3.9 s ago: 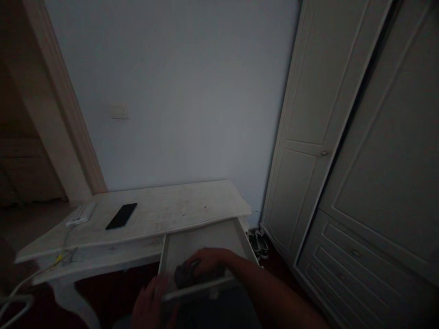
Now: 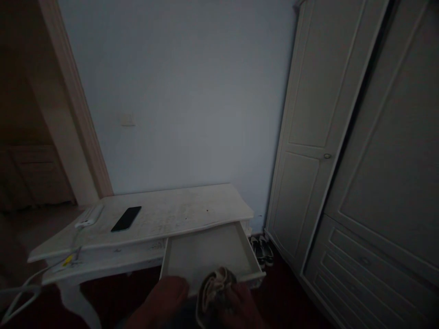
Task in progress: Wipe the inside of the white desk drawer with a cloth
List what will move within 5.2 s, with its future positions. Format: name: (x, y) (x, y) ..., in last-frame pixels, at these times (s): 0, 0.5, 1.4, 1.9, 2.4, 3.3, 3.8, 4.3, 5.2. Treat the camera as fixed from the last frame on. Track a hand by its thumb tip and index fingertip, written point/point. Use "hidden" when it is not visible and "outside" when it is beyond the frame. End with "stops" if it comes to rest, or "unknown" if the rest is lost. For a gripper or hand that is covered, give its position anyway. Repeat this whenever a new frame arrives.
grey patterned cloth: (215, 294) (195, 297) (200, 278) (227, 274) (218, 258) (211, 241) (181, 260) (178, 270) (217, 242)
left hand: (190, 287)/(185, 298) (191, 294)/(189, 302) (193, 284)/(198, 266) (193, 291)/(194, 285) (194, 290)/(190, 297) (189, 304)/(196, 294) (191, 302)/(193, 295) (190, 306)/(195, 288) (194, 302)/(191, 290)
right hand: (223, 321)/(213, 312) outside/(193, 301) (206, 291)/(200, 273) (227, 273)/(222, 262) (225, 287)/(215, 253) (210, 243)/(210, 233) (173, 268)/(173, 258) (180, 281)/(172, 276) (214, 241)/(213, 230)

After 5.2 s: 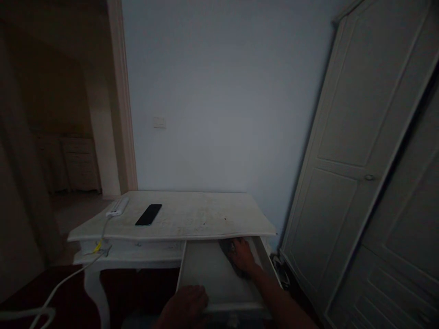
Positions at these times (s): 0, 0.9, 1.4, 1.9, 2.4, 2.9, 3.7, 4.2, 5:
grey patterned cloth: (233, 254) (196, 279) (242, 269) (217, 252) (241, 286) (209, 257) (242, 286) (204, 289) (195, 292)
left hand: (208, 316)/(206, 301) (203, 311)/(207, 296) (206, 315)/(207, 295) (198, 315)/(206, 296) (197, 312)/(205, 297) (199, 314)/(207, 296) (205, 313)/(200, 299) (211, 304)/(211, 271) (194, 282)/(195, 262)
right hand: (230, 252)/(229, 239) (203, 301)/(197, 299) (248, 274)/(238, 263) (219, 256)/(214, 244) (246, 288)/(234, 292) (214, 257)/(206, 242) (251, 288)/(236, 280) outside/(198, 286) (192, 328)/(195, 284)

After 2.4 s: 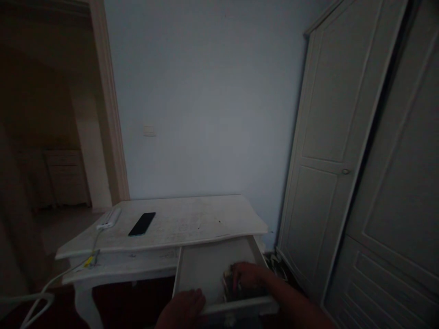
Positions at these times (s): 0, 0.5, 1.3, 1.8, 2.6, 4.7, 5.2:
grey patterned cloth: (237, 286) (205, 261) (237, 285) (200, 293) (192, 297) (275, 279) (206, 299)
left hand: (195, 317)/(203, 302) (197, 320)/(204, 300) (203, 318)/(197, 304) (207, 307)/(207, 274) (190, 286)/(191, 267) (200, 289)/(198, 301) (197, 297)/(199, 287)
right hand: (242, 288)/(231, 293) (209, 260)/(202, 246) (245, 286)/(231, 280) outside/(194, 290) outside/(191, 289) (273, 281)/(269, 267) outside/(201, 299)

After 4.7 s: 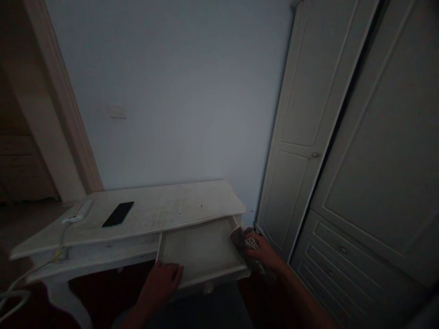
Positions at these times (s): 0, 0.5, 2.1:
grey patterned cloth: (249, 250) (187, 274) (199, 269)
left hand: (181, 266)/(180, 276) (179, 273)/(181, 265) (207, 287)/(201, 250)
right hand: (248, 252)/(245, 241) (186, 300)/(182, 275) unknown

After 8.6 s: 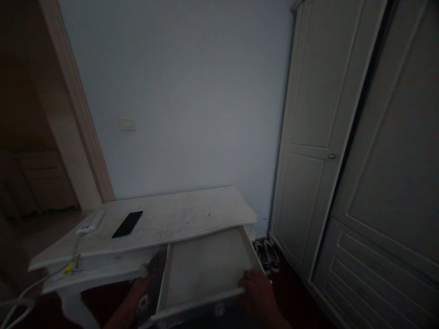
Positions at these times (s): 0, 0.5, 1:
grey patterned cloth: (152, 281) (155, 275) (157, 269)

